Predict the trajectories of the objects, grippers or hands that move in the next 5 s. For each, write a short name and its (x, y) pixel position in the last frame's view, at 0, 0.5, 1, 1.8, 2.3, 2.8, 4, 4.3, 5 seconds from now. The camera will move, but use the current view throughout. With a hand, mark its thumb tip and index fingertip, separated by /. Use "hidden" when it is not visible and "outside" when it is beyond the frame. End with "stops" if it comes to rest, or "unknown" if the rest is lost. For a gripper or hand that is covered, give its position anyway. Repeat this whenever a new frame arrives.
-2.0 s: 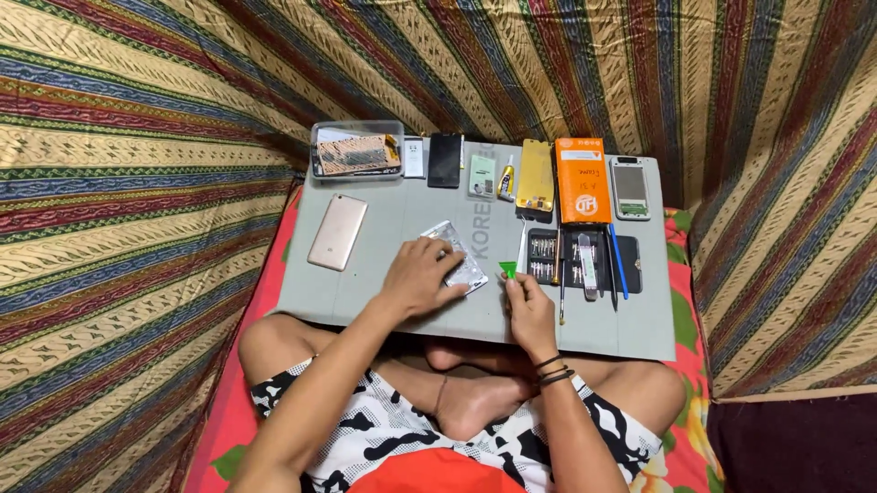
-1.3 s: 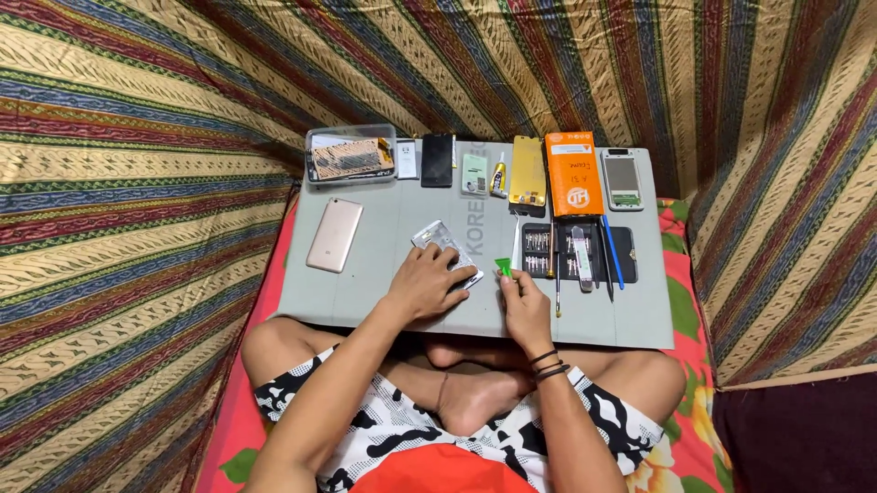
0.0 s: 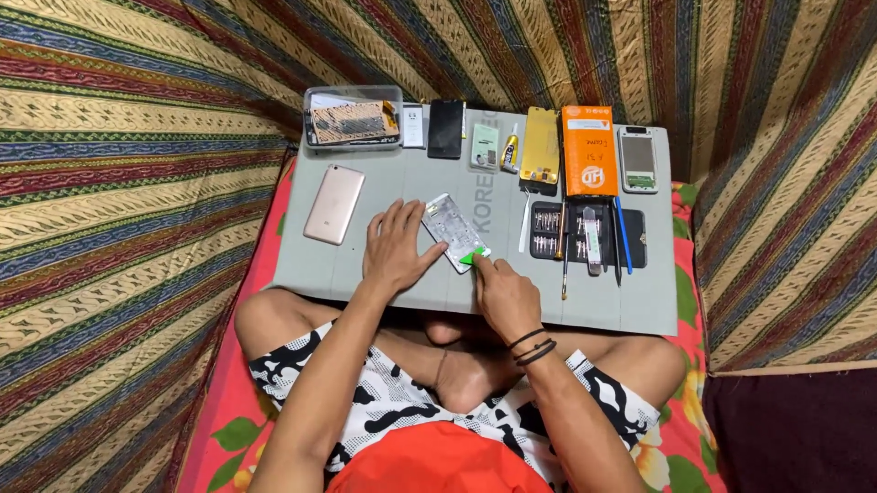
green plastic scraper: (473, 257) (468, 254) (464, 252) (463, 251) (454, 241) (444, 232) (453, 219) (454, 239) (460, 245)
left hand: (445, 244)/(422, 205) (445, 244)/(422, 205) (445, 244)/(422, 206) (428, 234)/(416, 207) (428, 235)/(417, 208) (427, 235)/(416, 209) (419, 230)/(416, 209) (416, 227)/(421, 222) (455, 229)/(455, 226)
right hand: (482, 273)/(476, 259) (477, 269)/(471, 256) (475, 265)/(469, 255) (474, 263)/(468, 255) (465, 252)/(458, 246) (456, 240)/(453, 238) (461, 235)/(464, 221) (462, 252)/(464, 239) (465, 255)/(466, 243)

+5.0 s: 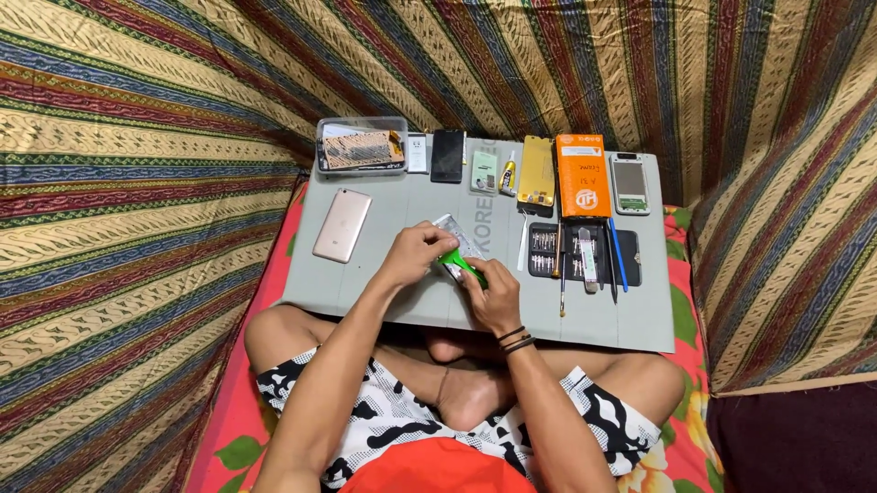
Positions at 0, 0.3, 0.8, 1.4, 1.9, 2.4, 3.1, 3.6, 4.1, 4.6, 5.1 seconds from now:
green plastic scraper: (459, 260) (462, 258) (488, 244) (486, 245) (491, 243) (493, 240) (481, 274) (466, 252) (453, 234) (448, 225) (505, 246)
left hand: (455, 246)/(455, 243) (455, 250)/(453, 247) (431, 243)/(431, 252) (365, 163)/(358, 153) (434, 239)/(426, 224) (435, 239)/(428, 227) (444, 248)/(426, 227) (441, 245)/(429, 225) (435, 244)/(428, 224) (436, 246)/(428, 224) (428, 236)/(420, 219)
right hand: (464, 270)/(465, 259) (468, 268)/(469, 258) (490, 256)/(495, 249) (489, 258)/(493, 251) (492, 260)/(500, 247) (498, 260)/(501, 247) (491, 284)/(494, 284) (477, 260)/(480, 261) (465, 241)/(468, 241) (458, 233)/(461, 232) (499, 250)/(499, 245)

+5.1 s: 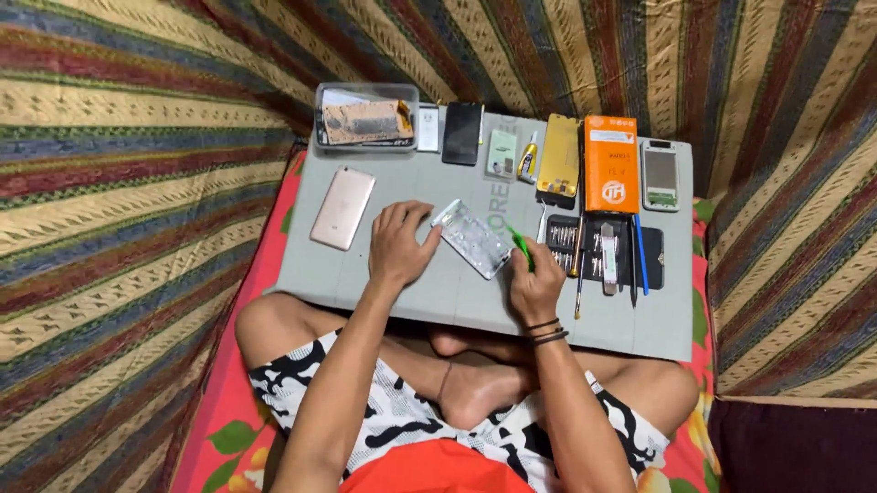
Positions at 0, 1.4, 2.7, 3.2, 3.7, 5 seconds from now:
green plastic scraper: (521, 242) (540, 230) (535, 229) (527, 228) stops
left hand: (438, 227)/(430, 209) (382, 154)/(384, 175) (431, 250)/(415, 221) (430, 255)/(422, 231) (429, 255)/(422, 230) (382, 210)/(369, 193)
right hand: (514, 247)/(514, 241) (541, 242)/(530, 255) (536, 242)/(527, 251) (532, 243)/(524, 250) stops

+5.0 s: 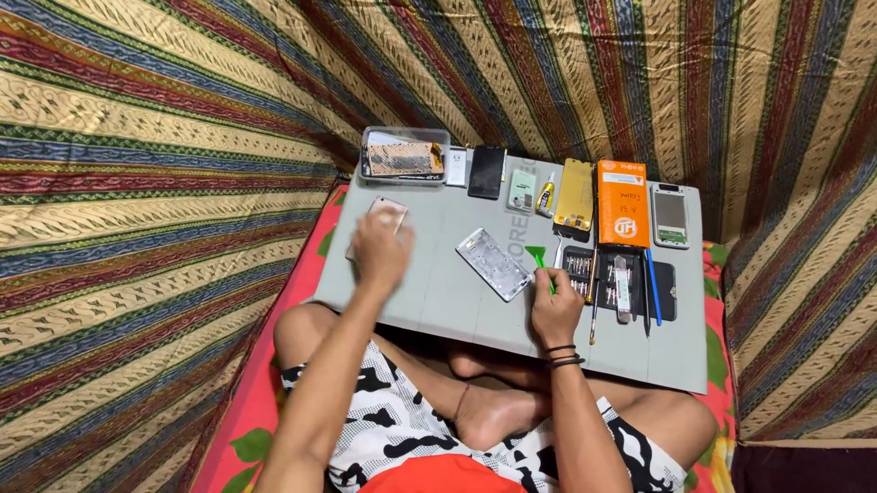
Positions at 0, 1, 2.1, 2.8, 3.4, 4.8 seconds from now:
left hand: (406, 233)/(395, 217) (345, 174)/(340, 174) (388, 182)/(392, 178) (455, 240)/(456, 237) (446, 241)/(453, 237) (472, 248)/(459, 220)

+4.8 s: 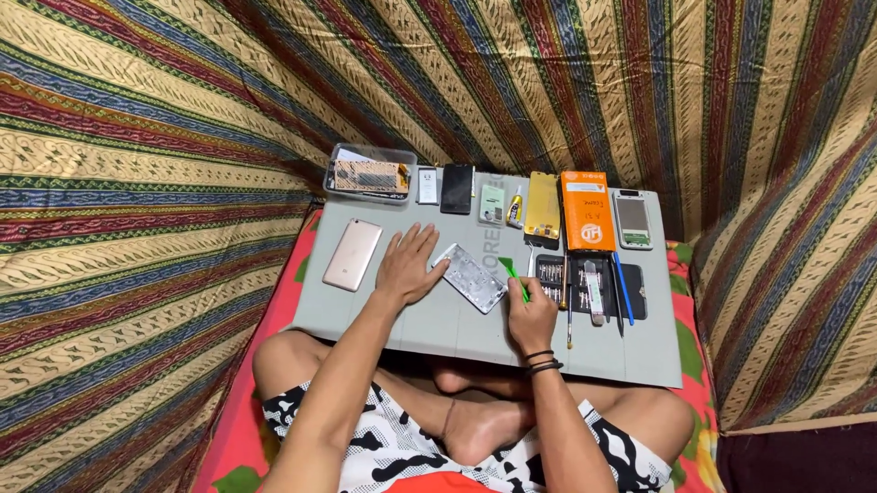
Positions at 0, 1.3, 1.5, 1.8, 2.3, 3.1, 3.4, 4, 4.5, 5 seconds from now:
green plastic scraper: (510, 268) (517, 272) (517, 268) (518, 267) (521, 267) (519, 266) (521, 266) (521, 269) (499, 286) (468, 314)
silver phone frame: (471, 278) (439, 305) (424, 288) (424, 288) (424, 288) (430, 294) (433, 298) (433, 297) (434, 301) (444, 296)
left hand: (449, 261)/(435, 234) (478, 295)/(459, 286) (491, 295)/(487, 255) (507, 291)/(495, 258) (491, 273)/(478, 241) (433, 268)/(427, 244) (436, 272)/(426, 255) (443, 290)/(432, 257) (440, 284)/(422, 252) (436, 274)/(420, 259)
right hand: (514, 281)/(512, 288) (519, 282)/(518, 288) (519, 280)/(517, 286) (521, 279)/(518, 285) (521, 279)/(520, 286) (520, 277)/(519, 284) (522, 278)/(520, 285) (521, 283)/(524, 282) (503, 304)/(509, 293) (479, 328)/(480, 321)

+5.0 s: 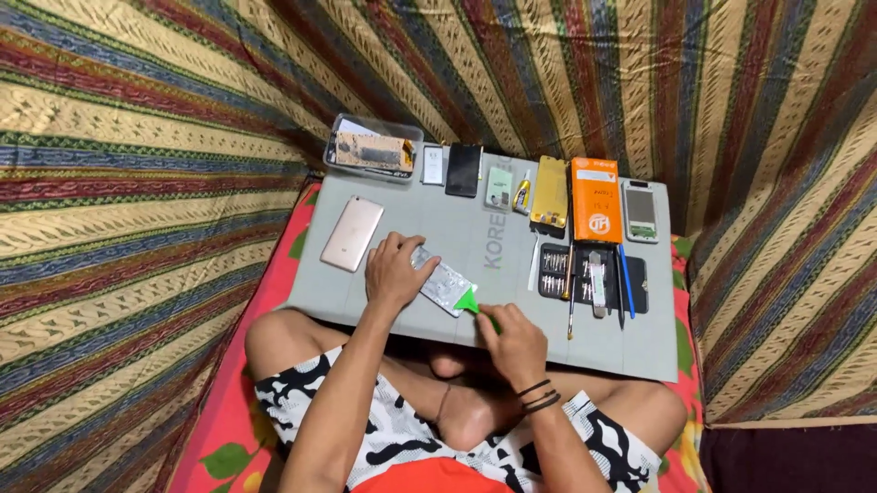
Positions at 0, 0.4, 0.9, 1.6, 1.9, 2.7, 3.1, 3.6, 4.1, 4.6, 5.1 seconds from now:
green plastic scraper: (470, 303) (455, 287) (442, 281) (428, 263) (426, 264) (424, 259) (431, 271) (427, 267) (450, 296) (422, 264) (436, 282)
silver phone frame: (443, 282) (442, 281) (436, 280) (430, 276) (429, 277) (426, 275) (430, 275) (428, 276) (440, 279) (426, 273) (435, 274)
left hand: (438, 260)/(422, 242) (435, 258)/(421, 244) (420, 252)/(420, 245) stops
right hand: (481, 317)/(482, 310) (464, 300)/(472, 300) (453, 293)/(461, 294) (438, 272)/(443, 273) (439, 272)/(444, 274) (435, 267)/(440, 269) (441, 280)/(447, 280) (441, 276)/(445, 276) (462, 304)/(467, 306) (434, 275)/(438, 275) (445, 292)/(451, 295)

